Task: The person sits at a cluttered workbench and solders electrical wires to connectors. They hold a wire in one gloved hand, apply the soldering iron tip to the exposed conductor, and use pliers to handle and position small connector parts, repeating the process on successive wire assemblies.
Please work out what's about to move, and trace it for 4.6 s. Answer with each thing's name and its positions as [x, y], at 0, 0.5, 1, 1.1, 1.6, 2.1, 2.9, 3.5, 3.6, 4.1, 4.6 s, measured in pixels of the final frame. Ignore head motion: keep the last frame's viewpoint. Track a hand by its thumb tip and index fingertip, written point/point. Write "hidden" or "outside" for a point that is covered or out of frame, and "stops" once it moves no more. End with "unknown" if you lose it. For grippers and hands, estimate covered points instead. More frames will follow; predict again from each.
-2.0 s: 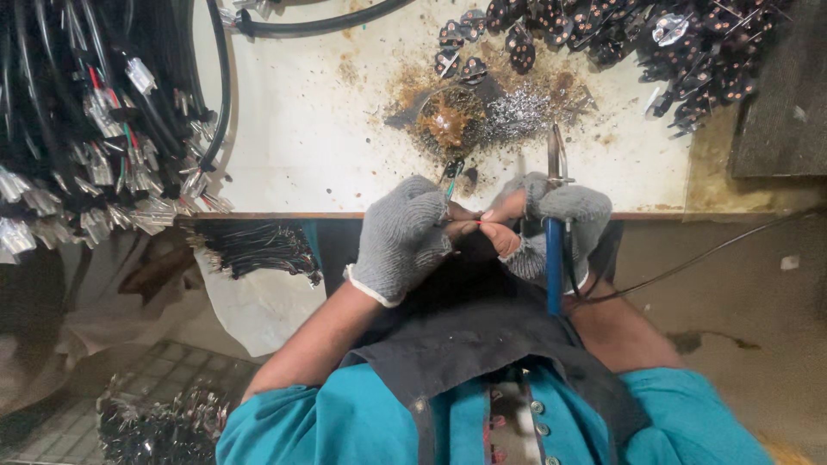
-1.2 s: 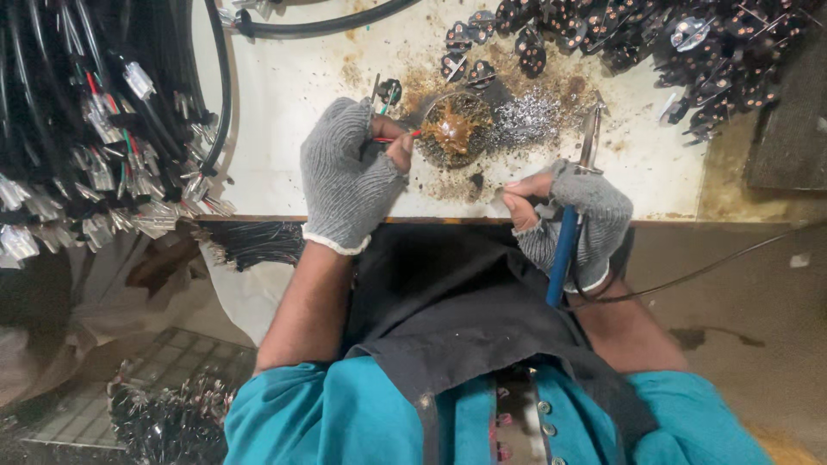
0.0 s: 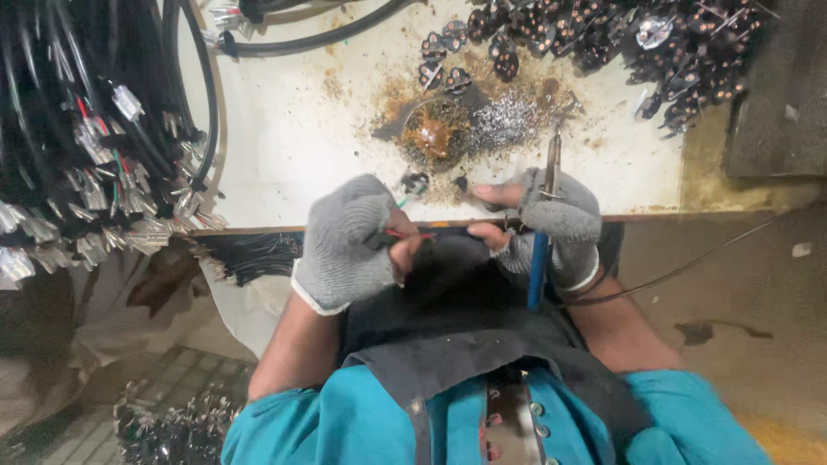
blue-handled soldering iron: [544, 222] [507, 227] [509, 218] [510, 218] [510, 221] [523, 267] [515, 267] [518, 271] [516, 269] [519, 271] [634, 221]
black cable with colored wires and round connector: [390, 222] [453, 225] [445, 202] [446, 202] stops
left hand: [418, 229]/[400, 230] [454, 263]/[444, 249] [451, 210]/[440, 201] [452, 209]/[442, 200] [455, 208]/[440, 198] [450, 201]/[441, 201] [453, 219]/[444, 202] [453, 214]/[441, 206] [455, 221]/[442, 209] [456, 218]/[444, 207] [453, 199]/[441, 204]
right hand: [474, 223]/[489, 199] [467, 221]/[469, 202] [464, 213]/[473, 186] [464, 213]/[472, 188] [468, 212]/[471, 187] [482, 256]/[488, 238] [481, 247]/[488, 259] [492, 259]/[496, 261] [492, 255]/[499, 263] [496, 258]/[487, 241] [568, 206]/[595, 195]

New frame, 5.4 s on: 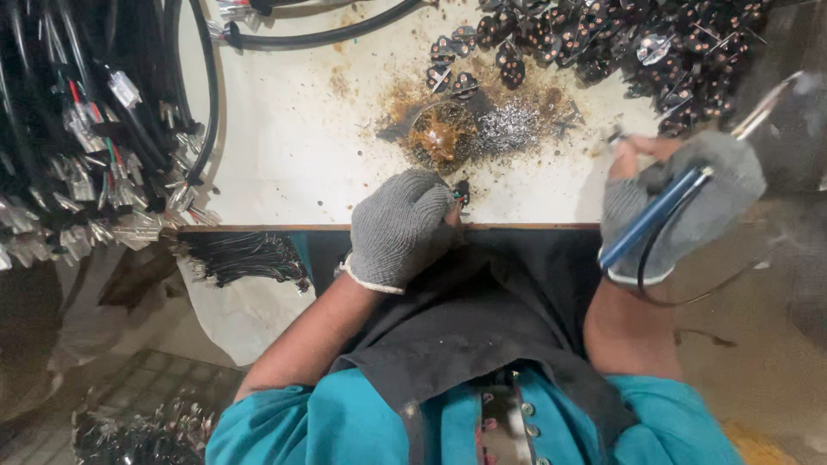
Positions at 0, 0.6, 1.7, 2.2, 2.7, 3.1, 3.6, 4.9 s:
blue-handled soldering iron: [694, 178] [550, 216] [498, 238] [532, 208] [526, 217] [549, 212] [528, 202] [584, 246]
black cable with colored wires and round connector: [454, 199] [453, 201] [455, 203] [455, 201] [460, 209] [426, 219] hidden hidden
black cable with red and green wires: [213, 84] [213, 84] [213, 84] [213, 84] [213, 84] [213, 84] [213, 84] [436, 279]
small round black connector disc: [616, 136] [495, 204] [476, 205] [490, 176] [483, 186] stops
left hand: [454, 203]/[442, 206] [455, 201]/[442, 205] [451, 206]/[443, 206] [454, 204]/[444, 206] [459, 216]/[449, 206] [405, 248]/[405, 217] [541, 110]/[558, 17] [410, 291]/[420, 259]
right hand: [613, 152]/[690, 138] [508, 206]/[509, 200] [482, 247]/[465, 235] [489, 192]/[497, 182] [459, 225]/[480, 199] [473, 218]/[499, 193] [489, 170]/[495, 156] [498, 247]/[504, 236]

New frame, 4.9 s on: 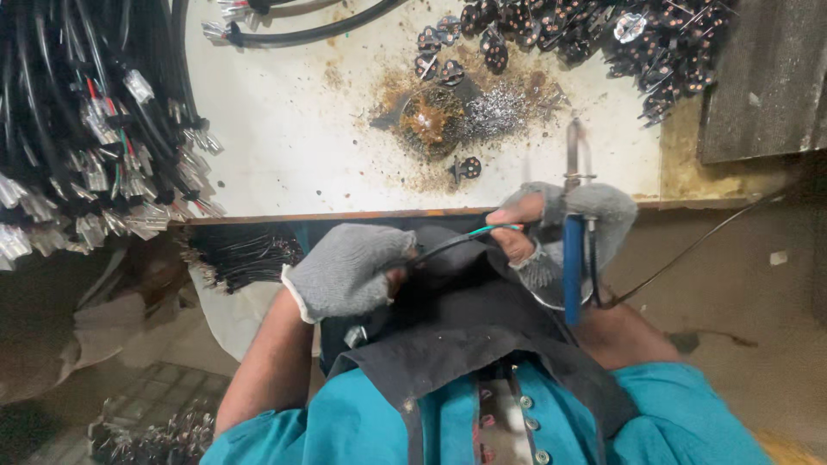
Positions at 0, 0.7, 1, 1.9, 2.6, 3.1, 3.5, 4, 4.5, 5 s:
blue-handled soldering iron: [572, 222] [541, 227] [541, 219] [546, 231] [544, 217] [547, 208] [535, 186] [519, 193] [503, 208] [521, 233]
black cable with red and green wires: [426, 254] [445, 238] [445, 248] [431, 240] [429, 231] [406, 235] [363, 153] [367, 151] [404, 206] [433, 205]
small round black connector disc: [470, 168] [470, 168] [470, 168] [470, 168] [470, 168] [470, 168] [464, 161] [466, 162] [451, 180] [453, 185]
left hand: [405, 275]/[415, 244] [458, 243]/[449, 239] [465, 266]/[458, 259] [455, 251]/[440, 233] [459, 241]/[453, 228] [426, 222]/[418, 214] [397, 147]/[379, 147] [403, 146]/[383, 141] [432, 206]/[422, 199] [438, 222]/[434, 202]
right hand: [488, 228]/[495, 218] [470, 233]/[480, 231] [472, 232]/[475, 226] [476, 237]/[482, 233] [476, 232]/[478, 224] [477, 210]/[483, 203] [483, 176]/[490, 169] [476, 185]/[492, 175] [451, 216]/[470, 188] [486, 251]/[502, 205]

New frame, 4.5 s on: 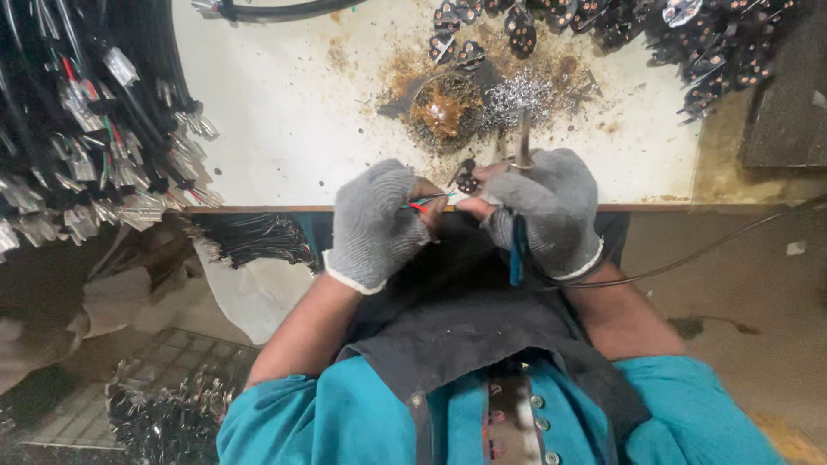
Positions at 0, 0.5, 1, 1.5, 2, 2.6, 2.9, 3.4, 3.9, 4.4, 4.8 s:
blue-handled soldering iron: [521, 207] [537, 232] [539, 251] [528, 259] [528, 257] [531, 260] [526, 259] [537, 258] [540, 255] [541, 256] [566, 222]
black cable with red and green wires: [413, 204] [443, 202] [455, 204] stops
left hand: [444, 200]/[433, 193] [449, 215]/[445, 195] [457, 218]/[456, 194] [459, 218]/[451, 199] [459, 212]/[454, 194] [463, 223]/[452, 200] [461, 219]/[453, 198] [462, 224]/[456, 196] [464, 220]/[454, 197] [461, 218]/[455, 195] [465, 222]/[448, 203]
right hand: [464, 213]/[485, 184] [499, 251]/[518, 199] [501, 244]/[508, 221] [504, 246]/[501, 238] [501, 246]/[495, 236] [509, 250]/[506, 239] [506, 256]/[503, 245] [510, 247]/[506, 229] [509, 246]/[509, 227] [508, 245]/[509, 227] [513, 218]/[527, 194]

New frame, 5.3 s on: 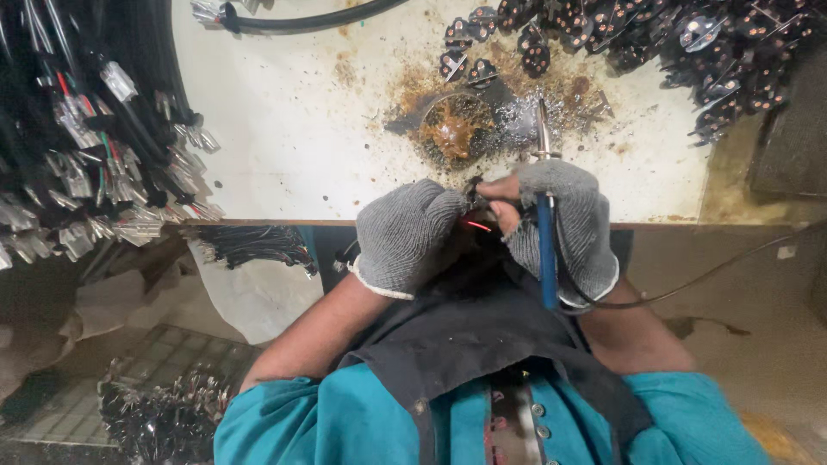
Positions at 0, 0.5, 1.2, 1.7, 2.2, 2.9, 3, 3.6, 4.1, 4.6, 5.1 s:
blue-handled soldering iron: [545, 207] [579, 203] [568, 223] [568, 223] [571, 225] [599, 230] [594, 227] [575, 231] [574, 241] [565, 218] [567, 212]
black cable with red and green wires: [463, 220] [464, 218] [463, 219] [471, 220] [472, 224] [473, 225] [470, 222] [463, 230] [464, 228] [370, 142] [379, 140]
small round black connector disc: [476, 195] [475, 197] [487, 194] [491, 191] [483, 196] [486, 198] [484, 190] [485, 192] [470, 185] [381, 96] [382, 96]
left hand: [469, 232]/[460, 211] [467, 229]/[458, 211] [472, 231]/[473, 219] [479, 228]/[471, 223] [475, 231]/[469, 231] [478, 233]/[470, 227] [477, 229]/[470, 221] [480, 238]/[473, 228] [491, 240]/[475, 231] [400, 142]/[384, 144] [405, 141]/[392, 141]
right hand: [496, 202]/[488, 186] [506, 192]/[503, 182] [494, 228]/[508, 199] [494, 218]/[503, 214] [502, 227]/[508, 218] [522, 236]/[525, 222] [510, 249]/[518, 216] [497, 234]/[506, 226] [501, 236]/[508, 231] [508, 193]/[515, 192] [506, 193]/[513, 192]

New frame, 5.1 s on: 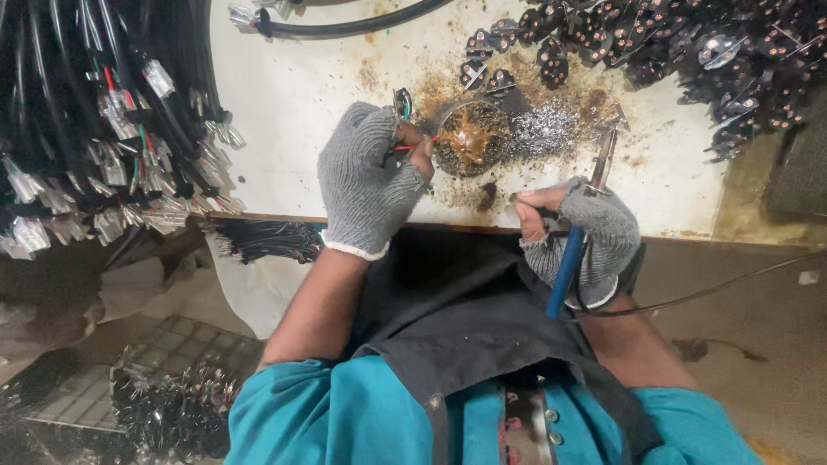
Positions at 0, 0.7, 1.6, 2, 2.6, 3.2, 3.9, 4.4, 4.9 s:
blue-handled soldering iron: [580, 222] [569, 239] [540, 233] [537, 235] [539, 237] [547, 284] [534, 282] [548, 287] [539, 288]
black cable with red and green wires: [398, 143] [414, 230] [466, 220] [471, 217] stops
small round black connector disc: [403, 102] [452, 194] [487, 212] stops
left hand: [423, 145]/[411, 145] [449, 239]/[430, 236] [470, 225]/[462, 216] [466, 229]/[468, 218] [476, 218]/[467, 206] [478, 219]/[471, 215] [476, 229]/[469, 222] stops
right hand: [520, 201]/[527, 200] [502, 225]/[519, 202] [491, 223]/[501, 197] [497, 228]/[505, 212] [494, 215]/[505, 209] [515, 264]/[516, 253] [508, 270]/[515, 273] [520, 271]/[517, 255] [512, 276]/[505, 266]

